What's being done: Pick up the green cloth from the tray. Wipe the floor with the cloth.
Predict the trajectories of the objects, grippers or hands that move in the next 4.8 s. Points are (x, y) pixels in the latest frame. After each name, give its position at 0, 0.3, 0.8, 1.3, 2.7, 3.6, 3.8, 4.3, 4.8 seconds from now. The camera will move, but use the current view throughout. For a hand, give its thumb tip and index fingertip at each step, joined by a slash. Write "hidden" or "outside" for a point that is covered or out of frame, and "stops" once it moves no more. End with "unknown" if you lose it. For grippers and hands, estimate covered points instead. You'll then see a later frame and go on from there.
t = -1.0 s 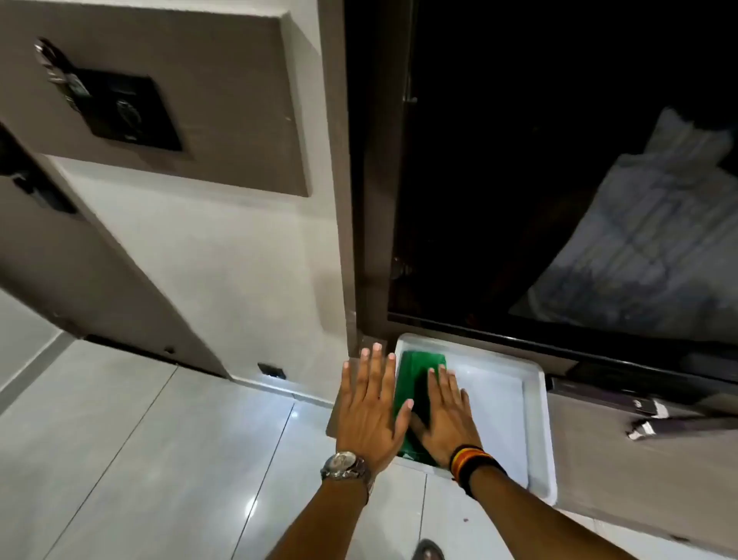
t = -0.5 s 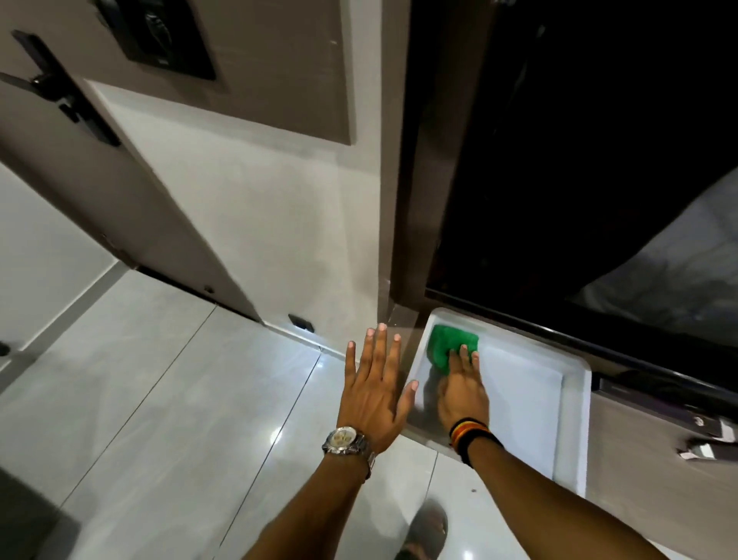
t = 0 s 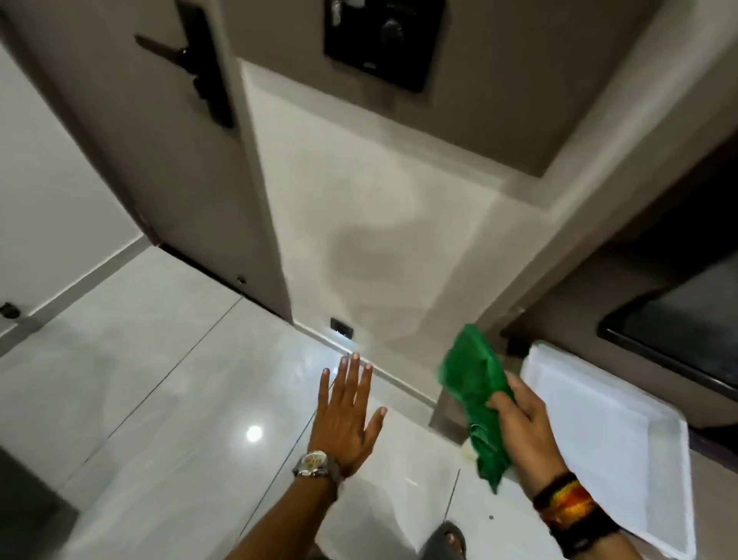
green cloth: (477, 398) (357, 397) (365, 408) (356, 402) (350, 375) (317, 354) (296, 351) (292, 342) (299, 345)
left hand: (381, 404)/(366, 364) (326, 431)/(311, 400) (319, 440)/(307, 422) (314, 411)/(302, 396) (300, 397)/(288, 383) stops
right hand: (492, 402)/(475, 376) (370, 400)/(358, 394) (365, 397)/(369, 392) (344, 408)/(345, 392) (344, 381)/(340, 366) (311, 358)/(306, 343) (291, 356)/(284, 343) (285, 344)/(283, 329) (292, 349)/(288, 334)

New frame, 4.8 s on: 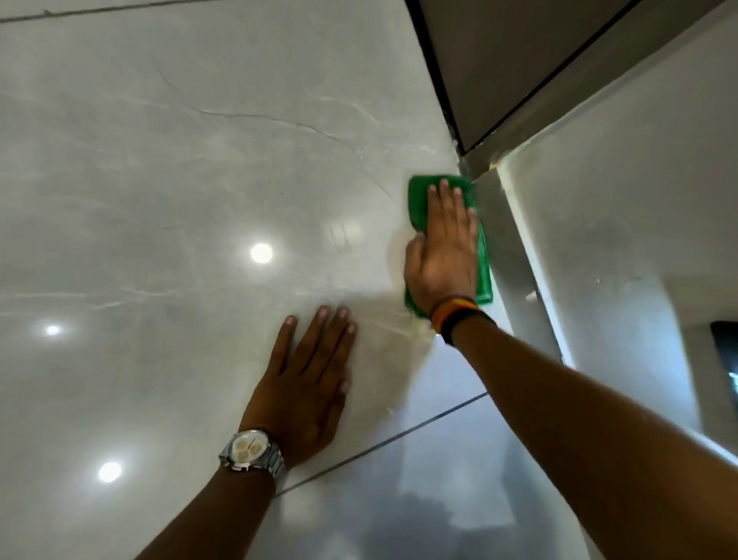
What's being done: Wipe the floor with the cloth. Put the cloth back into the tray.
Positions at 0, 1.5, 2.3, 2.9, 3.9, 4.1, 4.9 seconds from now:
green cloth: (447, 242) (382, 219) (497, 365) outside hidden hidden hidden
left hand: (341, 376)/(345, 323) (342, 379)/(347, 323) (344, 379)/(351, 325) outside unknown
right hand: (419, 237)/(438, 189) (356, 230)/(347, 182) (471, 359)/(483, 322) outside unknown

